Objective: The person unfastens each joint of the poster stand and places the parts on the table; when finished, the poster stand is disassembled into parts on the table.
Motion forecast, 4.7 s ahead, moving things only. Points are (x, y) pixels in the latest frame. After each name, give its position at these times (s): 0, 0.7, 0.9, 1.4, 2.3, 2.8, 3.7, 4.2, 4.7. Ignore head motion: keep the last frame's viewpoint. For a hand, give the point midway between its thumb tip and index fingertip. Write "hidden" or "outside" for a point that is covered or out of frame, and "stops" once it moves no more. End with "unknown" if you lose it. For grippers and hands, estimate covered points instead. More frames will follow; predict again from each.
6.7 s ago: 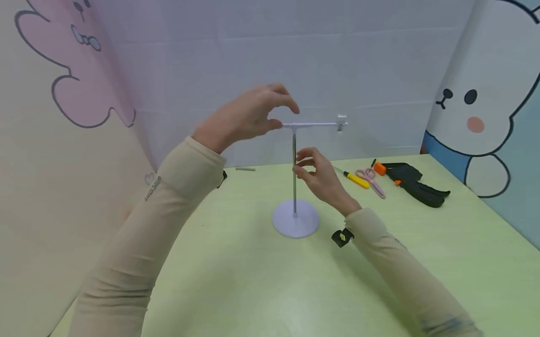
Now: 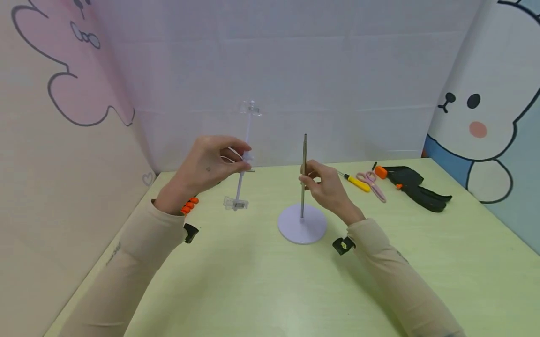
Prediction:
white crossbar with clear clips: (245, 156) (241, 175) (240, 181) (234, 187) (238, 205) (237, 219) (236, 228) stops
left hand: (249, 163) (244, 181) (243, 185) (235, 191) (240, 208) (239, 222) (238, 230) stops

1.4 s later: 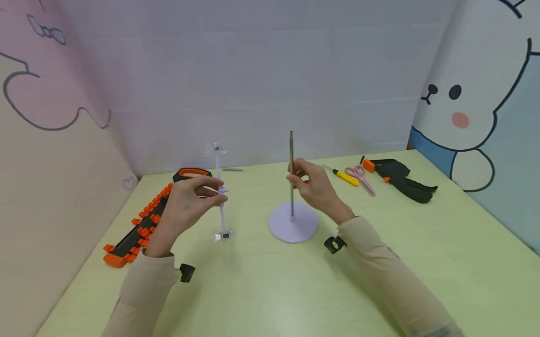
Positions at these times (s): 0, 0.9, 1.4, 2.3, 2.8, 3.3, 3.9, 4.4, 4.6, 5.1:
white crossbar with clear clips: (221, 190) (226, 208) (226, 223) (226, 232) stops
left hand: (223, 194) (228, 211) (229, 225) (228, 234) (227, 235) (227, 234) (224, 215) (257, 213) (265, 215) (285, 223)

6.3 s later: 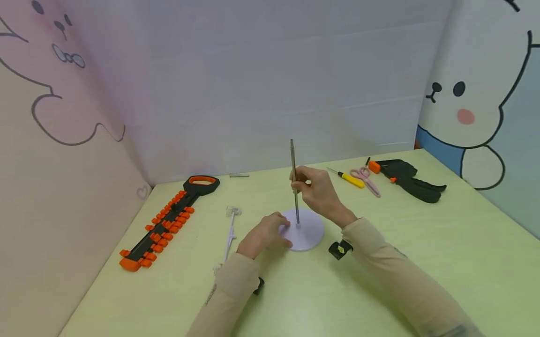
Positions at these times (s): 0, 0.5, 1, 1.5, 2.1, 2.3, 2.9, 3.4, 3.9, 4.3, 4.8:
long metal pole: (295, 183) (295, 181) (295, 181) (295, 179) (300, 171) (302, 168) (308, 169) (315, 169) (327, 180) (335, 191) (342, 205)
right hand: (289, 183) (288, 183) (290, 182) (289, 179) (297, 168) (298, 169) (302, 165) (308, 167) (320, 177) (328, 185) (334, 200)

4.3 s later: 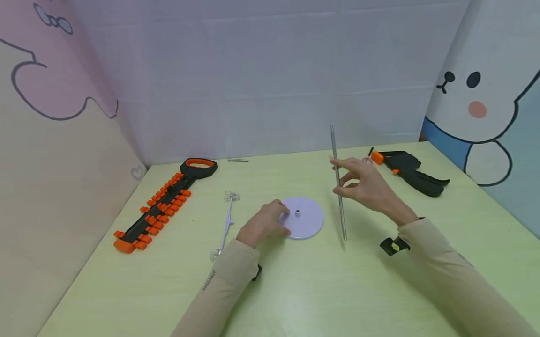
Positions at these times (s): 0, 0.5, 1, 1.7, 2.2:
long metal pole: (338, 183) (345, 197) (347, 212) (349, 218) (350, 220)
right hand: (331, 176) (336, 191) (338, 203) (340, 209) (340, 211)

